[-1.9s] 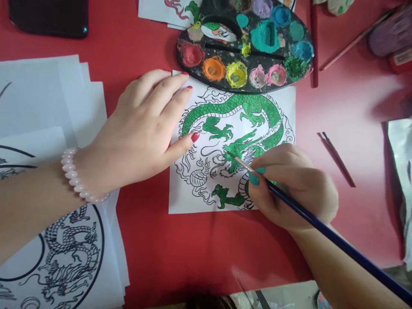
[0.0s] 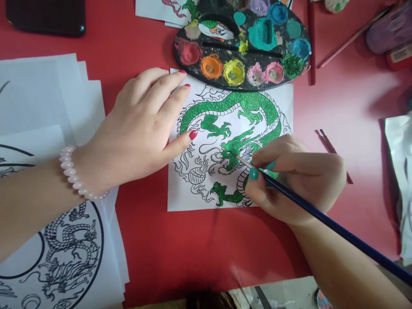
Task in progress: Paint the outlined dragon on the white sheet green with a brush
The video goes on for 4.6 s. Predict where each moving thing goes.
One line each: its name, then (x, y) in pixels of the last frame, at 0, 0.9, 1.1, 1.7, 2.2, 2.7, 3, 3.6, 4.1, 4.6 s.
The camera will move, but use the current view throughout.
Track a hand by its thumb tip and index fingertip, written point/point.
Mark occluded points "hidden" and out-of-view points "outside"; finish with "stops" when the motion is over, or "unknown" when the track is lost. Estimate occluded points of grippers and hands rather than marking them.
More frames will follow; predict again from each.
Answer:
long blue paintbrush: (322, 218) (323, 221) (332, 225) outside outside (350, 300) (323, 281) (317, 278) (317, 281) (320, 283)
left hand: (193, 134)/(189, 87) (192, 134)/(189, 88) (193, 133)/(188, 87) (190, 131)/(188, 89) (194, 133)/(191, 93) (194, 133)/(192, 96) (193, 132)/(191, 95) (193, 132)/(194, 97) (193, 133)/(195, 97) (194, 134)/(192, 96)
right hand: (251, 166)/(279, 186) (257, 168)/(287, 192) (251, 172)/(280, 191) (275, 168)/(297, 168) (267, 180)/(271, 181) (243, 189)/(245, 205) (239, 187)/(240, 203) (240, 185)/(241, 201) (242, 185)/(243, 202) (243, 183)/(247, 202)

